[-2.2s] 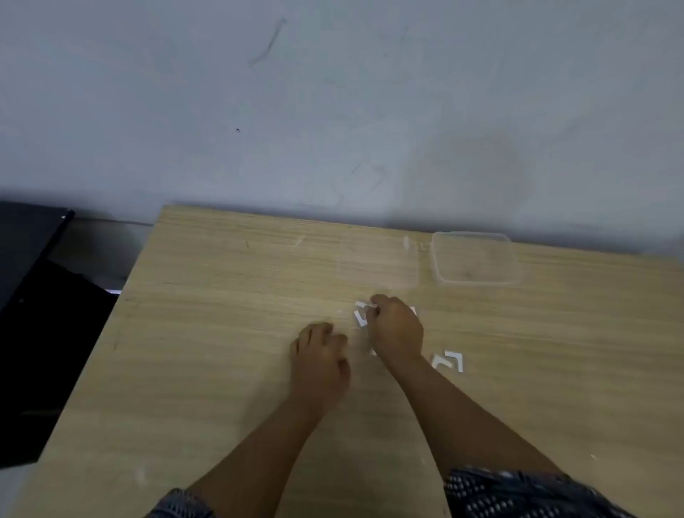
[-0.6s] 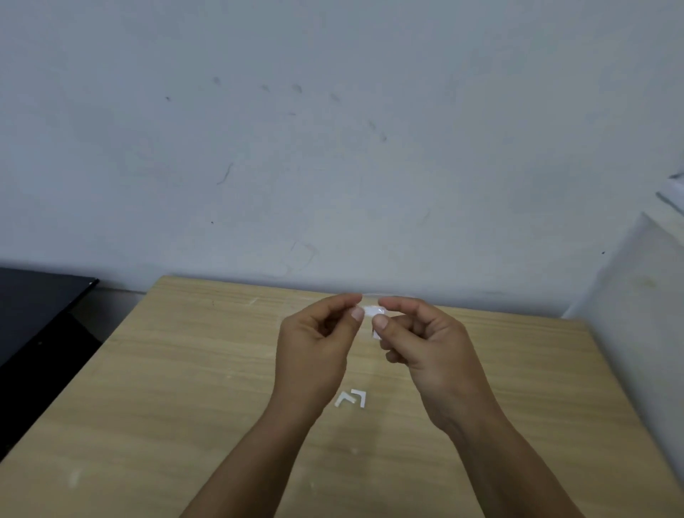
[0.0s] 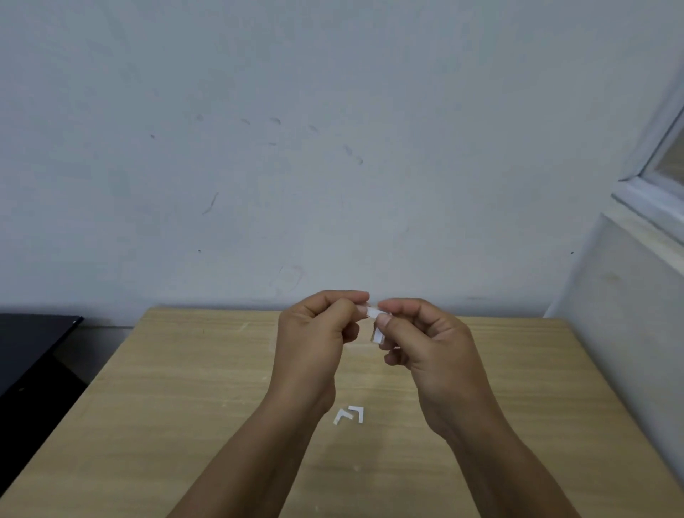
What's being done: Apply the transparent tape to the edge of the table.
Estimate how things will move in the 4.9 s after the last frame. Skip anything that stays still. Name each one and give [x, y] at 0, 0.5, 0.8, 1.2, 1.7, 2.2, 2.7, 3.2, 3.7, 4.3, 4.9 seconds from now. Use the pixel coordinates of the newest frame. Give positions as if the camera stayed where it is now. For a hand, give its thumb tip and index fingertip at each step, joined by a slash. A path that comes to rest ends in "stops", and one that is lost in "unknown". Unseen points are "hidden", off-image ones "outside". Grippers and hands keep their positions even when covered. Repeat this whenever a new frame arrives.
transparent L-shaped corner tape: [378, 317] [363, 305] [360, 302] [357, 298] [372, 304] [363, 296] [362, 288] [359, 294] [366, 290] stops
left hand: [358, 312]/[369, 301] [351, 310]/[363, 298] [357, 299]/[359, 277] [342, 300]/[353, 285] [366, 301]/[366, 304] [358, 296]/[369, 282] [359, 295]/[369, 281] [352, 294]/[362, 283] [353, 293]/[353, 278] [359, 293]/[364, 273] [357, 287]/[359, 282]
right hand: [378, 318]/[376, 311] [379, 300]/[362, 289] [371, 297]/[361, 270] [377, 298]/[371, 269] [378, 292]/[372, 278] [374, 292]/[371, 281] [377, 288]/[374, 274] [371, 291]/[376, 274] [379, 291]/[379, 276] [365, 308]/[368, 285] [370, 303]/[369, 281]

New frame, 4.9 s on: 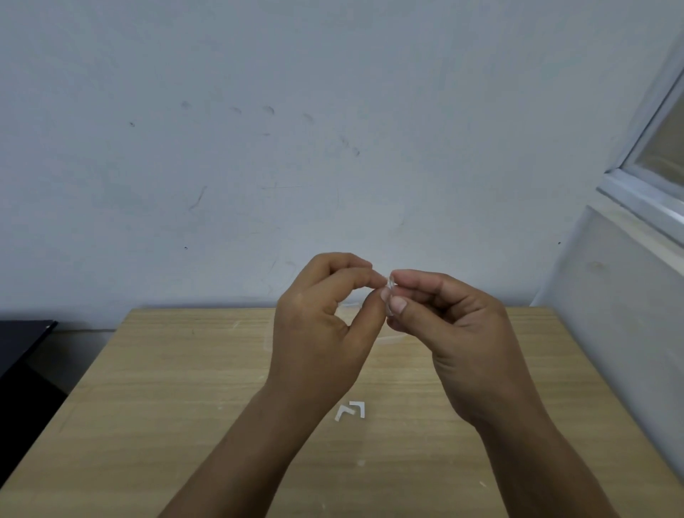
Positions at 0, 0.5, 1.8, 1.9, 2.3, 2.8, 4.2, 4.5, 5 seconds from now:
transparent L-shaped corner tape: [390, 286] [394, 300] [379, 428] [380, 426] [390, 428] [441, 444] [585, 372] [580, 336] [557, 307]
white L-shaped backing paper: hidden [387, 312] [311, 427] stops
left hand: [379, 285]/[382, 279] [369, 298]/[379, 301] [302, 416]/[304, 422] [311, 410]/[307, 416] [379, 442]/[382, 419] [436, 447]/[443, 431] [557, 370]/[559, 366] [541, 338]/[541, 335] [534, 308]/[536, 303]
right hand: [394, 301]/[393, 278] [400, 300]/[394, 284] [383, 424]/[375, 416] [383, 426]/[377, 416] [386, 425]/[391, 408] [448, 436]/[443, 437] [592, 380]/[593, 374] [585, 339]/[584, 336] [562, 315]/[564, 312]

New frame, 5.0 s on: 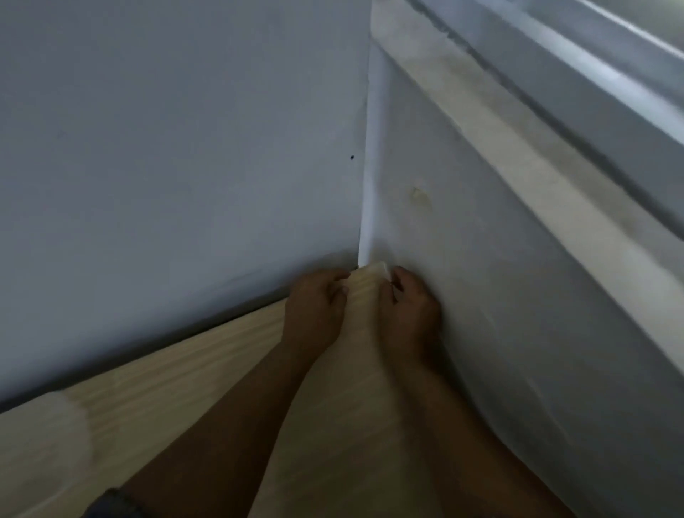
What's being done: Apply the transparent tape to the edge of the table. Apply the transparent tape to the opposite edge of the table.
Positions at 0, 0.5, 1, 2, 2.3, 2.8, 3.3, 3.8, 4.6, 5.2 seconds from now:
left hand: [341, 290]/[346, 276] [364, 257]/[371, 250] [362, 263]/[372, 253] [358, 271]/[360, 254] [319, 332]/[320, 310] outside outside outside outside outside
right hand: [386, 286]/[392, 274] [383, 275]/[387, 265] [383, 275]/[384, 267] [380, 279]/[379, 271] [385, 322]/[384, 306] outside/[338, 460] outside outside outside outside

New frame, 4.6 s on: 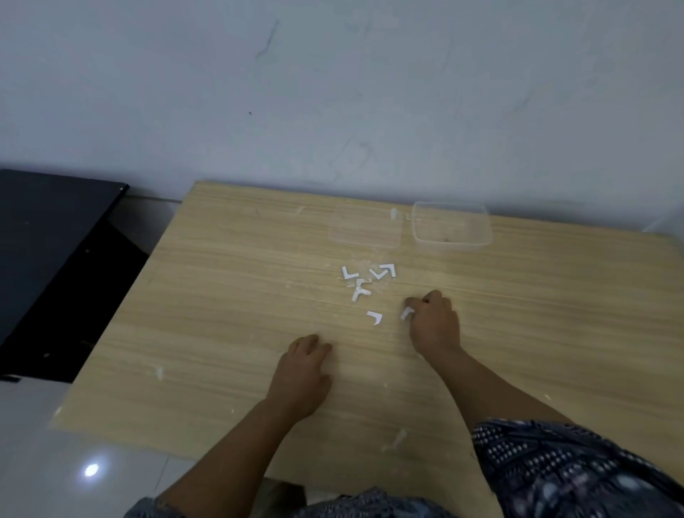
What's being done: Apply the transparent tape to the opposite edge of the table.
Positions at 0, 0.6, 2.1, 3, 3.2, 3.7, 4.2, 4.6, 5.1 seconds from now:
transparent L-shaped corner tape: [407, 312] [390, 309] [378, 175] [383, 177] [390, 172] [385, 193] [395, 248] [398, 288] [378, 285]
white L-shaped backing paper: hidden hidden hidden hidden [382, 183] [363, 198] [356, 270] [355, 305] [350, 309]
left hand: [330, 376]/[329, 341] [318, 332]/[330, 301] [367, 156]/[373, 137] [370, 163]/[372, 165] [368, 170]/[372, 172] [352, 189]/[354, 195] [345, 263]/[349, 265] [351, 299]/[354, 300] [355, 273]/[361, 271]
right hand: [418, 313]/[407, 303] [390, 312]/[391, 306] [379, 170]/[378, 168] [387, 174]/[385, 173] [396, 169]/[392, 169] [388, 194]/[387, 192] [398, 248]/[398, 246] [402, 286]/[399, 284] [382, 280]/[381, 281]

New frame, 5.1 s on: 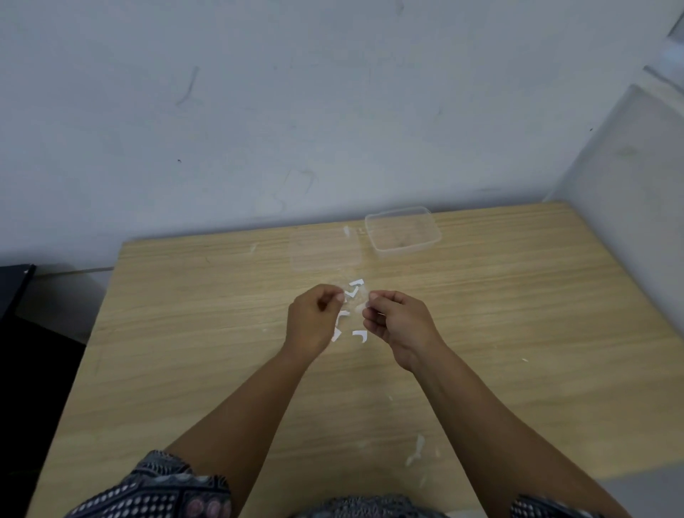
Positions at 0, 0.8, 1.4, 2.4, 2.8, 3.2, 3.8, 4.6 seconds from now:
transparent L-shaped corner tape: [363, 303] [279, 318] [208, 356] [29, 368] [60, 298] [98, 251] [122, 239] [125, 241]
left hand: [339, 298]/[345, 295] [274, 324]/[276, 315] [202, 359]/[203, 342] [26, 371]/[32, 358] [57, 298]/[62, 291] [94, 252]/[99, 247] [116, 238]/[121, 235] [117, 248]/[122, 238]
right hand: [369, 298]/[367, 299] [283, 320]/[284, 312] [217, 354]/[221, 345] [69, 357]/[77, 350] [116, 299]/[128, 286] [132, 279]/[150, 272] [137, 276]/[152, 266] [137, 277]/[152, 266]

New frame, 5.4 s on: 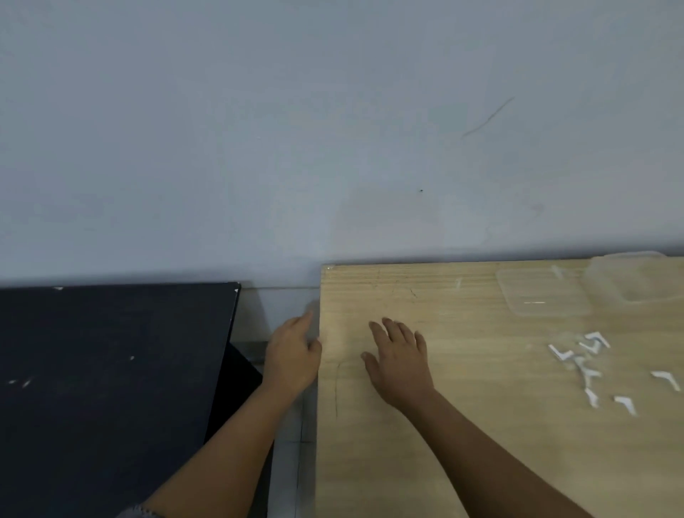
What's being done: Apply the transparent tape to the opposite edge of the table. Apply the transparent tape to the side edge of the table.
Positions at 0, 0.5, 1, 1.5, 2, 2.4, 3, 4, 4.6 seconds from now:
transparent L-shaped corner tape: [589, 374] [589, 374] [589, 374] [589, 374] [589, 374] [589, 374] [591, 375] outside outside
left hand: [316, 337]/[306, 311] [376, 459]/[365, 417] outside/[506, 495] outside/[662, 515] [671, 480]/[658, 451] [640, 443]/[636, 422] [617, 417]/[604, 396] outside outside
right hand: [366, 348]/[374, 318] [411, 477]/[424, 428] outside/[568, 510] outside outside outside [618, 377]/[597, 364] outside outside

